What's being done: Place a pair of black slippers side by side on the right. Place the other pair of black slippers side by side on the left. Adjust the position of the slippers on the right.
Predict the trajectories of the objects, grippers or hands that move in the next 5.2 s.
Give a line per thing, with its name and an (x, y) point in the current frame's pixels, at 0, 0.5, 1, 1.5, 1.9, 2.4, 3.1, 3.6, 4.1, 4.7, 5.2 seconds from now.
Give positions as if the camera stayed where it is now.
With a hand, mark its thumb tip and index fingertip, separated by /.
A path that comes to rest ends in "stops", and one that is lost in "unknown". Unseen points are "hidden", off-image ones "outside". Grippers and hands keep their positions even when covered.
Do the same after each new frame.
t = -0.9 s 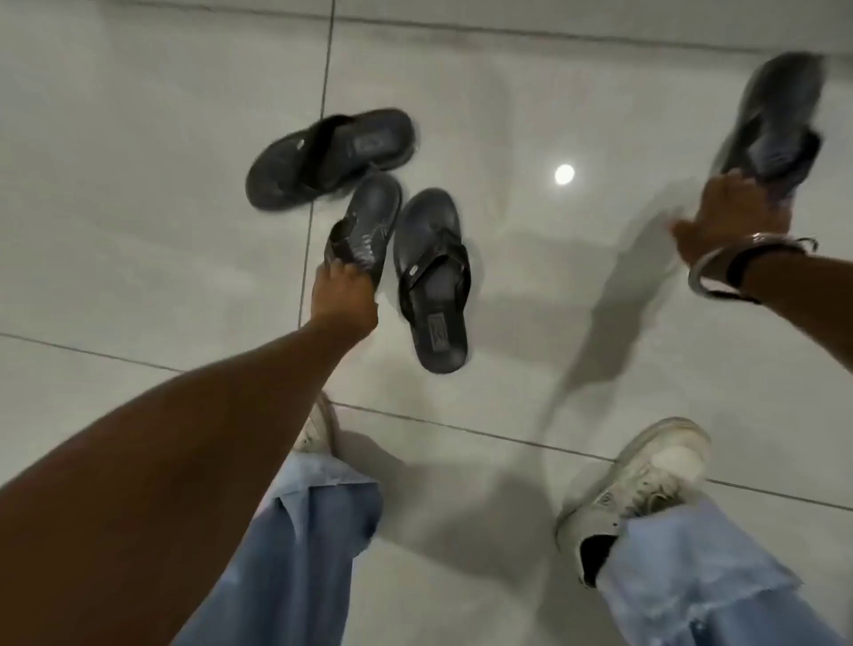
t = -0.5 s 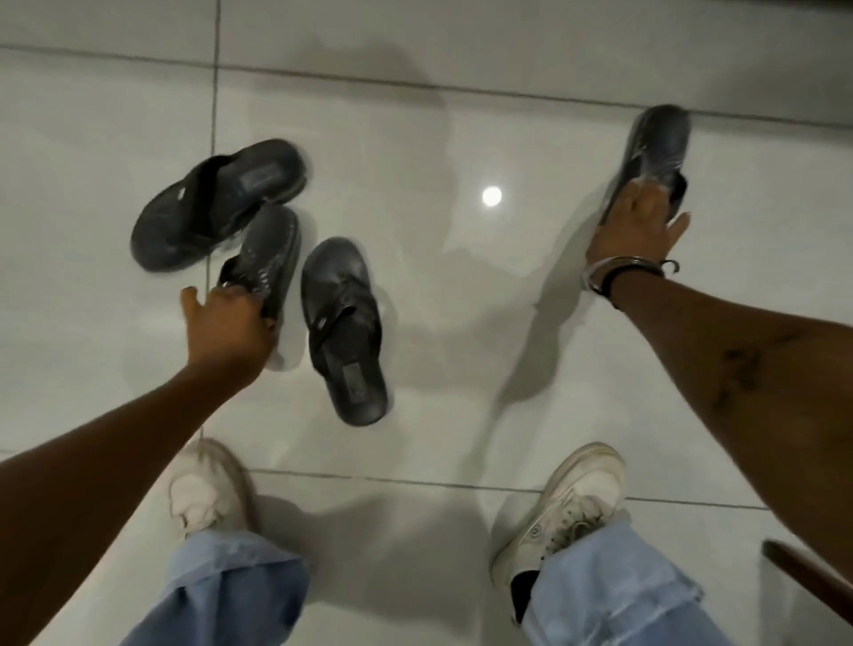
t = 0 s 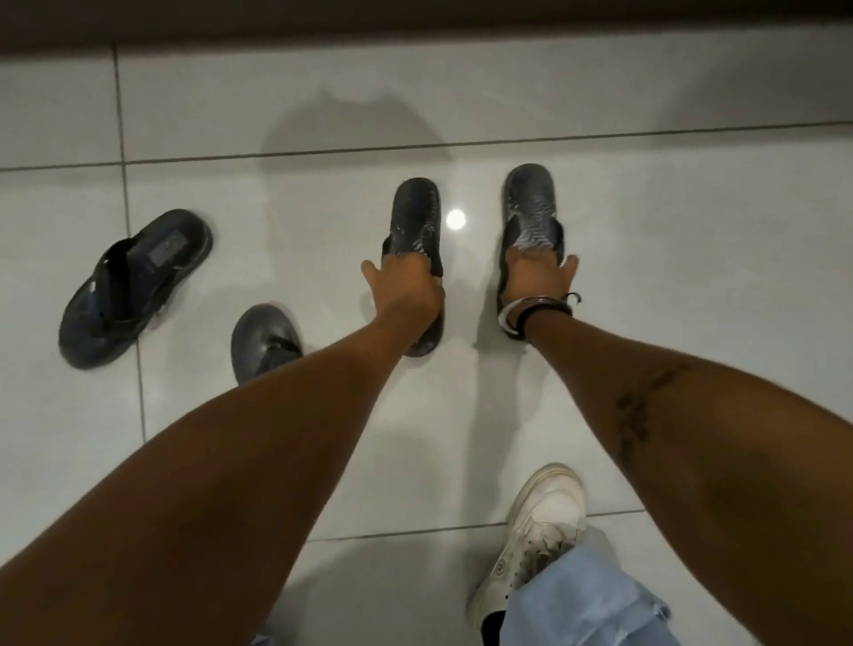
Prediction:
black patterned flip-flop: (413, 264) (467, 242) stops
black flip-flop with grey heel label: (133, 286) (133, 286) (133, 286) (134, 279) (142, 275) (146, 304) (160, 309) (157, 306) (83, 255) stops
black flip-flop with grey heel label: (271, 349) (271, 349) (268, 397) (319, 373) (259, 310) (232, 312) (243, 317) (237, 314) (161, 256) stops
left hand: (431, 273)/(426, 278) (491, 249)/(500, 252) (164, 301)/(163, 293) (124, 326)/(128, 318) (143, 311)/(150, 315) (162, 315)/(176, 325) (198, 322)/(195, 317) (192, 316)/(191, 309) (110, 261)/(98, 253) (217, 249)/(204, 233) (356, 286)/(340, 257)
right hand: (516, 273)/(517, 259) (513, 277)/(514, 262) (244, 368)/(283, 376) (267, 405)/(301, 390) (253, 344)/(255, 344) (240, 330)/(246, 331) (320, 371)/(325, 293) (308, 375)/(325, 293) (302, 382)/(326, 294) (381, 256)/(405, 242) (494, 248)/(510, 237)

